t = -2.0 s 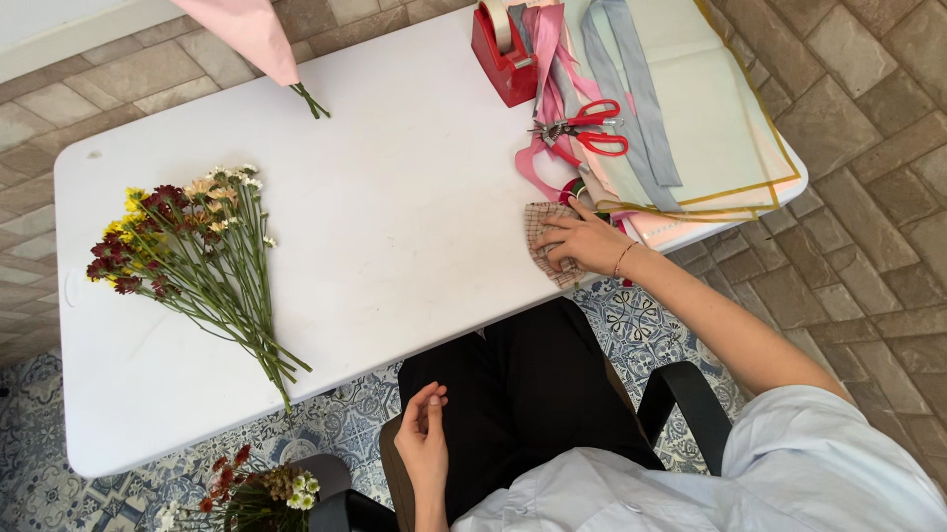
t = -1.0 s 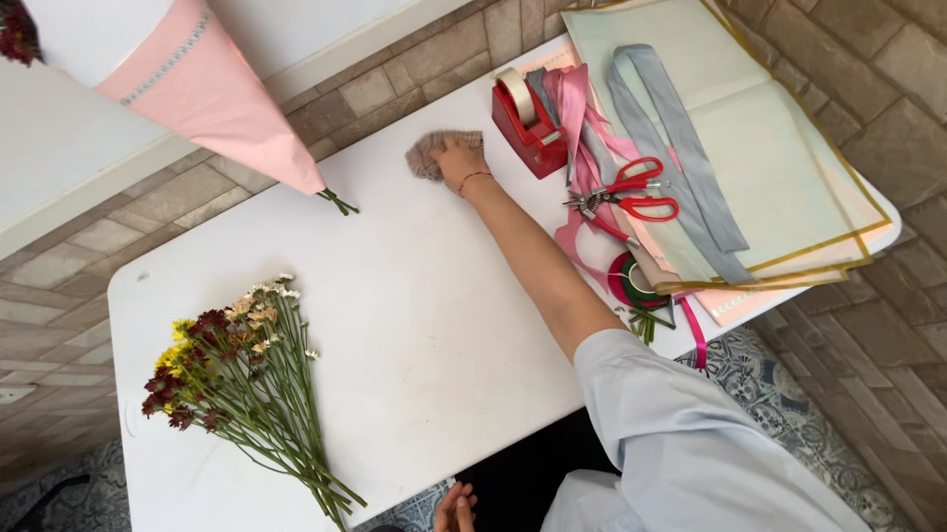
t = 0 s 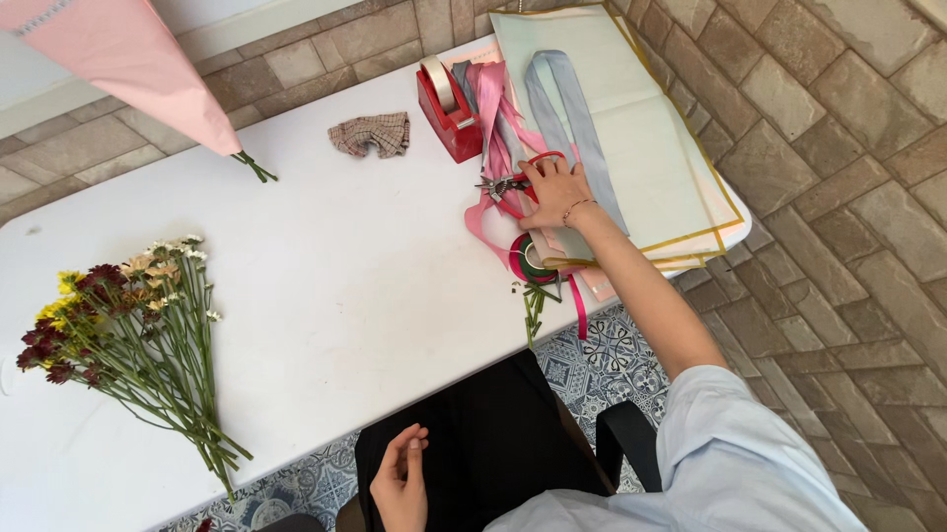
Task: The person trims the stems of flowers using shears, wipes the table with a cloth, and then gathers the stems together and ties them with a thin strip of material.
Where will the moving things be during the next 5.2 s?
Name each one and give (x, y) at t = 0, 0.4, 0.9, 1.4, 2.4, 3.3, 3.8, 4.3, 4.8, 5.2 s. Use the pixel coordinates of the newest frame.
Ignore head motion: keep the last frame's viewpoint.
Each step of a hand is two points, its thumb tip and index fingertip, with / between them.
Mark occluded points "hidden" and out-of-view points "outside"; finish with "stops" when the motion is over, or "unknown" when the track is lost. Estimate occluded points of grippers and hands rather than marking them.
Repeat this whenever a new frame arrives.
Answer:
red-handled pruning shears: (507, 189) (468, 218) (404, 358) (408, 356) (416, 338) (519, 183) (517, 186) stops
left hand: (414, 440)/(418, 427) (443, 378)/(447, 360) (434, 393)/(409, 345) (433, 375)/(410, 340) (438, 358)/(423, 324) (330, 432)/(327, 413) (329, 436)/(326, 416) (170, 467)/(134, 465) (187, 401)/(202, 396) (207, 398)/(209, 391)
right hand: (518, 227)/(519, 164) (487, 265)/(491, 195) (435, 406)/(436, 342) (466, 387)/(457, 366) (440, 373)/(428, 329) (545, 201)/(533, 172) (545, 203)/(530, 172) (336, 301)/(320, 285) (205, 380)/(243, 342) (213, 383)/(219, 355)

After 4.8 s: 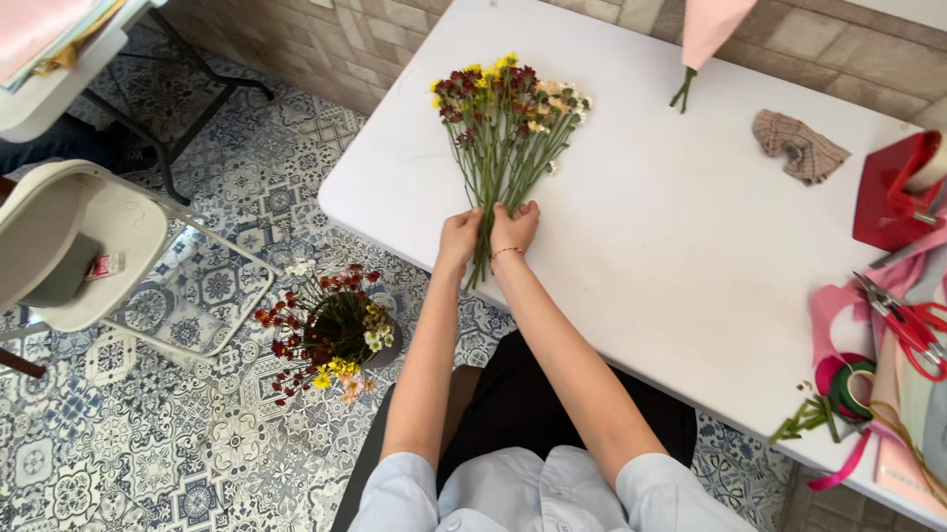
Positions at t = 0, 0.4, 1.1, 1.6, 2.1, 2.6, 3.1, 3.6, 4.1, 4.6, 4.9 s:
brown checked cloth: (799, 145) (799, 145) (799, 145) (799, 145) (799, 145) (799, 145) (799, 145) (798, 133) (846, 113) (865, 119) (865, 119)
bunch of loose cut flowers: (500, 148) (502, 147) (647, 148) (709, 219) (677, 245) stops
left hand: (483, 204)/(486, 208) (500, 216)/(500, 212) (613, 260)/(610, 237) (666, 318)/(662, 295) (656, 325)/(647, 314) (661, 323)/(635, 310) (630, 322)/(623, 305) (508, 335)/(511, 327) (506, 331)/(507, 325) (626, 339)/(633, 328) (646, 361)/(650, 350)
right hand: (497, 201)/(533, 200) (504, 209)/(521, 195) (619, 252)/(649, 231) (669, 309)/(701, 296) (654, 318)/(678, 307) (656, 323)/(679, 314) (843, 215)/(832, 212) (798, 150)/(796, 121) (850, 147)/(834, 109) (940, 223)/(932, 228) (935, 225)/(938, 225)

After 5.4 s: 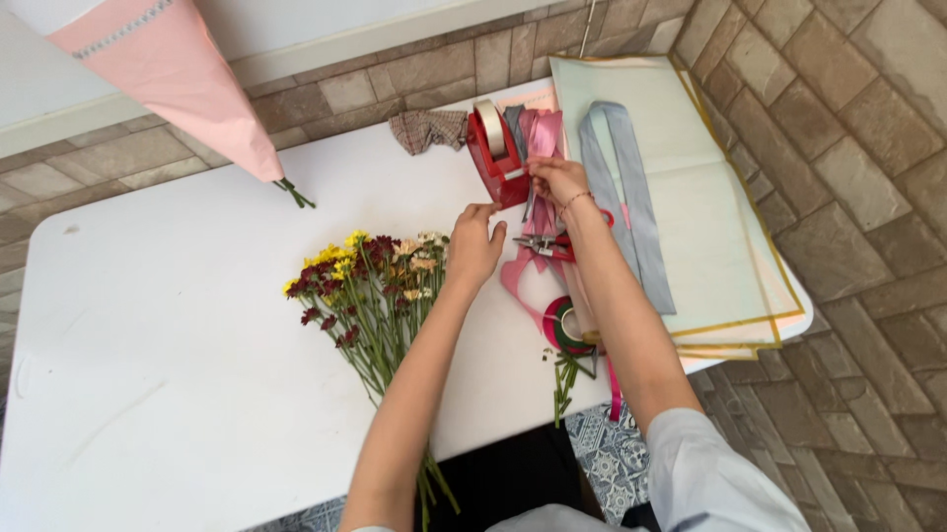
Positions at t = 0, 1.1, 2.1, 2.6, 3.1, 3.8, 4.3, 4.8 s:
strip of clear tape: hidden hidden (517, 169) (543, 227) (544, 228) (519, 201) (508, 190) (512, 183)
left hand: (501, 222)/(499, 206) (503, 192)/(497, 178) (504, 191)/(498, 179) (503, 192)/(498, 179) (497, 205)/(482, 200) (533, 215)/(526, 216) (497, 199)/(488, 195) (499, 184)/(509, 171)
right hand: (529, 168)/(529, 160) (502, 159)/(512, 159) (522, 180)/(526, 187) (566, 272)/(566, 279) (567, 283)/(576, 274) (504, 185)/(511, 192) (512, 183)/(513, 187) (513, 186)/(513, 186)

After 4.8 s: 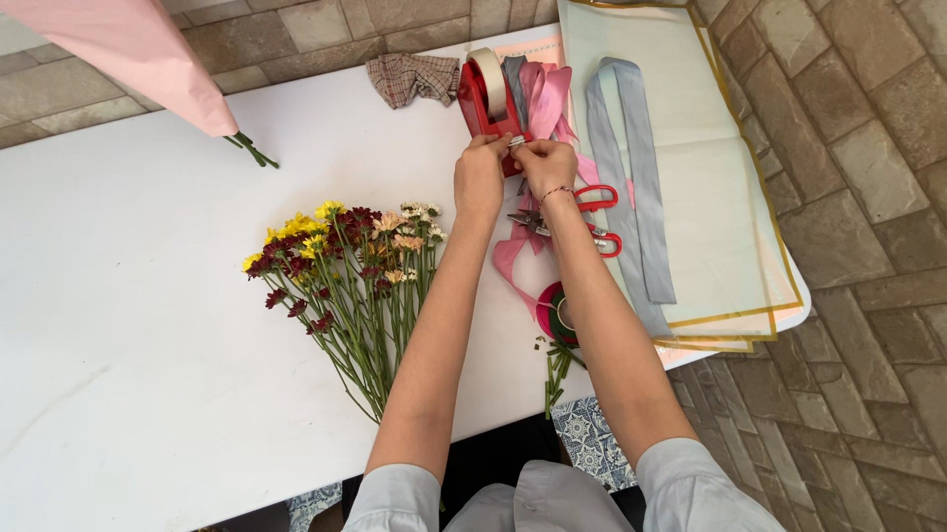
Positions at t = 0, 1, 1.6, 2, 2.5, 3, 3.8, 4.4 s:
bunch of loose cut flowers: (357, 304) (357, 304) (357, 304) (357, 304) (357, 304) (357, 304) (357, 304) (379, 309)
strip of clear tape: (515, 148) (521, 169) (501, 369) (437, 432) (438, 394) (418, 411) (397, 411) (400, 409)
left hand: (500, 149)/(512, 134) (524, 176)/(510, 140) (448, 407)/(441, 401) (376, 468)/(366, 431) (388, 422)/(383, 411) (389, 424)/(385, 412) (393, 416)/(388, 402) (379, 417)/(371, 402)
right hand: (515, 152)/(515, 151) (537, 168)/(530, 155) (576, 333)/(586, 298) (505, 397)/(521, 380) (495, 371)/(509, 355) (443, 409)/(442, 386) (404, 414)/(412, 408) (410, 407)/(431, 398)

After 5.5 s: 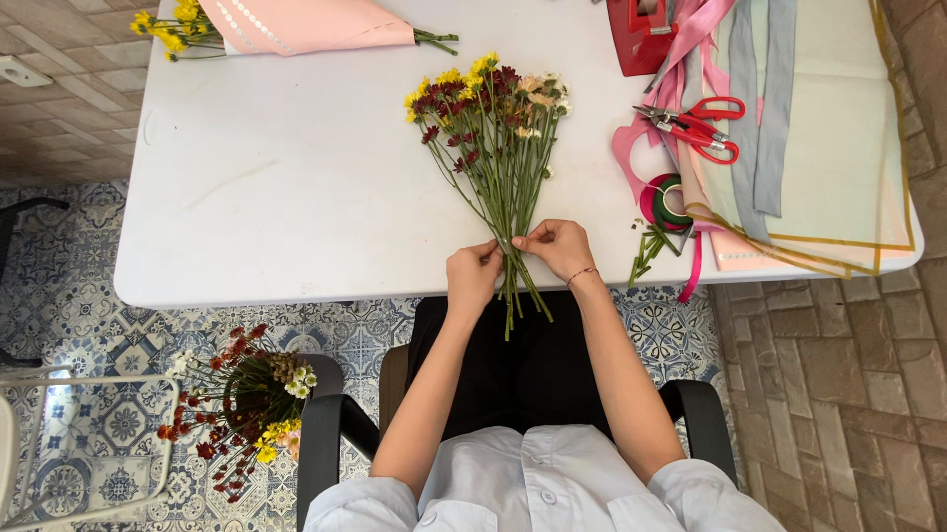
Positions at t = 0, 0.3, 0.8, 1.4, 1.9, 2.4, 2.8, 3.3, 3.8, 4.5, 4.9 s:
bunch of loose cut flowers: (496, 163) (496, 163) (502, 176) (503, 175) (496, 166) (499, 159) (498, 172) (499, 160) (501, 143) (499, 151) (475, 146)
strip of clear tape: (507, 245) (514, 248) (515, 251) (522, 255) (527, 253) (520, 260) (514, 263) (506, 261) (508, 273) (504, 280) (494, 273)
left hand: (500, 252)/(498, 244) (518, 256)/(507, 252) (522, 257)/(505, 251) (528, 262)/(502, 251) (518, 261)/(492, 248) (523, 269)/(499, 252) (520, 273)/(497, 255) (500, 271)/(486, 251) (498, 284)/(493, 245) (499, 293)/(501, 283) (491, 284)/(486, 273)
right hand: (513, 241)/(526, 242) (514, 244)/(523, 241) (531, 252)/(535, 241) (537, 251)/(539, 247) (548, 243)/(553, 232) (524, 260)/(530, 254) (523, 259)/(523, 254) (527, 259)/(532, 262) (522, 268)/(524, 266) (510, 270)/(513, 265) (509, 251)/(517, 227)

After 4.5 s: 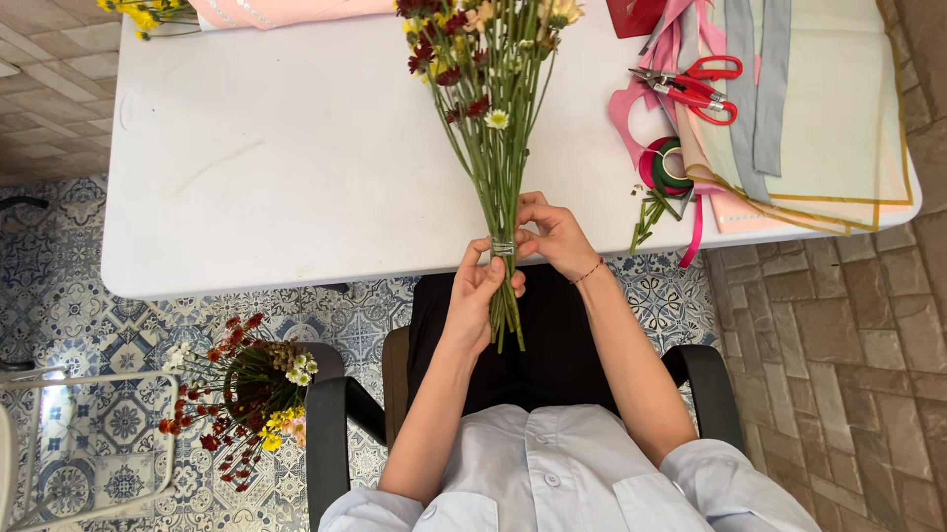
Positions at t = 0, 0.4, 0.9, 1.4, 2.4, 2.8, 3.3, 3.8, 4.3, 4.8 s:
bunch of loose cut flowers: (493, 111) (468, 106) (520, 111) (526, 117) (529, 120) (527, 125) (522, 128) (484, 131) (474, 127) (492, 127)
strip of clear tape: (503, 247) (492, 239) (514, 252) (499, 244) (527, 258) (532, 255) (545, 266) (511, 260) stops
left hand: (499, 258)/(500, 248) (491, 250)/(485, 239) (520, 268)/(499, 241) (472, 250)/(460, 239) (545, 270)/(556, 260) (561, 314)/(578, 322) (517, 262)/(539, 264) (501, 260)/(517, 257) (487, 258)/(501, 238) (487, 257)/(509, 231)
right hand: (508, 237)/(511, 232) (507, 217)/(514, 192) (492, 227)/(501, 214) (500, 231)/(515, 221) (502, 240)/(520, 228) (512, 239)/(527, 226) (498, 254)/(510, 233) (527, 260)/(519, 220) (532, 247)/(541, 242) (511, 240)/(519, 239)

